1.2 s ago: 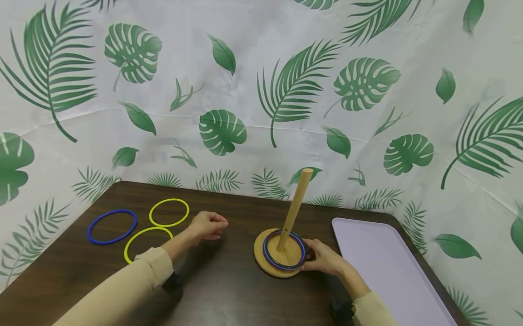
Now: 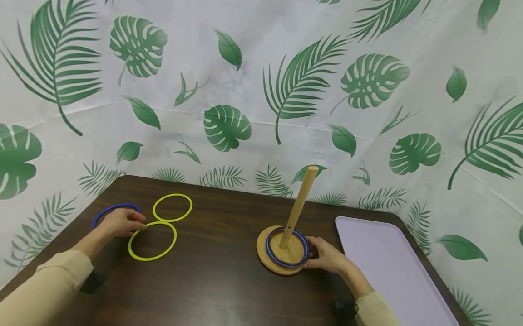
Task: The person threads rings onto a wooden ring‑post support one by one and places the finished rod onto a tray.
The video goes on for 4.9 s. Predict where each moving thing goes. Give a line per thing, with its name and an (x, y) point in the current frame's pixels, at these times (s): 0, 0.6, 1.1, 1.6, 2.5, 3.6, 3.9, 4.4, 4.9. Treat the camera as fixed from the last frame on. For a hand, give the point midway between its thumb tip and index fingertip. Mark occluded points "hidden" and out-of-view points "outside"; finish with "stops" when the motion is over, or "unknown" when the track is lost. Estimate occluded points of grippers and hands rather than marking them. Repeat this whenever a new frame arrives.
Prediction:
yellow ring: (153, 241) (153, 241) (153, 240) (178, 227) (227, 201) (307, 186) (304, 202) (287, 240) (289, 244)

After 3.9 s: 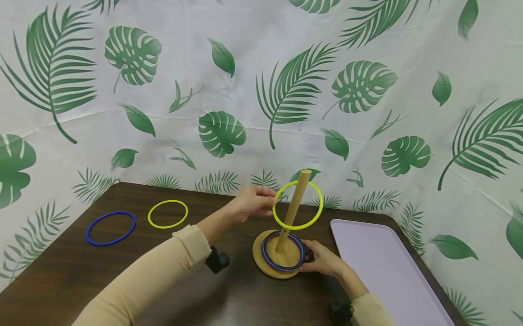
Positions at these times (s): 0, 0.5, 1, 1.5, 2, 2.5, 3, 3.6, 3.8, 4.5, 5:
yellow ring: (298, 206) (283, 243) (284, 248) stops
yellow ring: (168, 214) (168, 214) (168, 214) (168, 214) (168, 214) (168, 214) (168, 214) (168, 214) (168, 213) (171, 221) (180, 219)
left hand: (279, 200) (267, 233) (270, 236) (270, 237) (249, 228) (202, 219) (164, 211) (152, 215) (153, 216) (154, 221) (165, 221)

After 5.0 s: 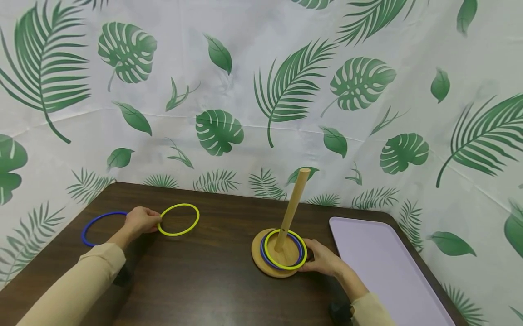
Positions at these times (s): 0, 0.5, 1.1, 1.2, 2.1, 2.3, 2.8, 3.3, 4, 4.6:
yellow ring: (178, 219) (212, 202) (279, 178) (289, 177) (285, 241) (284, 244) stops
left hand: (163, 221) (197, 201) (257, 178) (266, 176) (268, 231) (267, 234) (269, 236) (268, 236) (269, 236) (250, 227)

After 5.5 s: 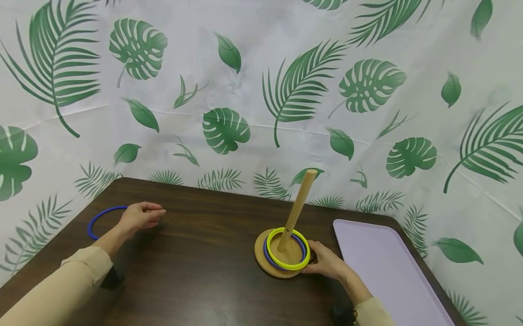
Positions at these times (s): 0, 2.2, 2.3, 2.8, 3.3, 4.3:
blue ring: (114, 224) (113, 224) (113, 224) (130, 217) (146, 209) (268, 182)
left hand: (166, 210) (92, 224) (92, 224) unknown

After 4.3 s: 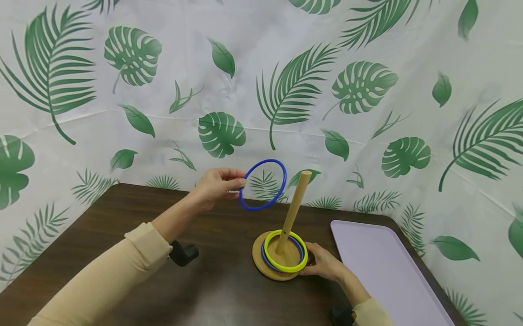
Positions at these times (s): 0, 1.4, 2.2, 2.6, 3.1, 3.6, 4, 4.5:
blue ring: (263, 185) (299, 208) (290, 246) (286, 248) stops
left hand: (247, 180) (282, 200) (277, 231) (275, 232) (275, 232) (272, 227) (279, 225) (289, 228)
right hand: (299, 259) (299, 260) (297, 262) (299, 262) (299, 261) (298, 260) (304, 256) (321, 251)

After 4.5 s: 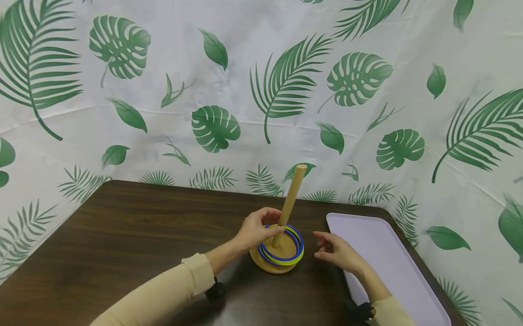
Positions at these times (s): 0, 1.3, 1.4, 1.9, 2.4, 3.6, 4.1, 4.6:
yellow ring: (283, 246) (283, 246) (283, 247) (281, 242) (275, 237) (261, 234) (255, 236) (254, 236)
yellow ring: (283, 244) (283, 245) (283, 245) (281, 240) (275, 236) (261, 232) (255, 234) (254, 234)
blue ring: (283, 242) (283, 242) (283, 242) (281, 237) (275, 233) (260, 229) (254, 231) (253, 231)
wooden ring post with round base: (282, 226) (282, 227) (282, 227) (278, 220) (272, 216) (258, 213) (252, 217) (251, 217)
lavender tray: (382, 271) (379, 267) (379, 267) (375, 266) (340, 257) (255, 242) (248, 241) (247, 241)
left hand: (285, 222) (287, 220) (287, 220) (283, 215) (277, 209) (263, 207) (257, 209) (256, 210)
right hand: (317, 243) (415, 264) (416, 265) (415, 268) (378, 260) (295, 242) (288, 241) (288, 240)

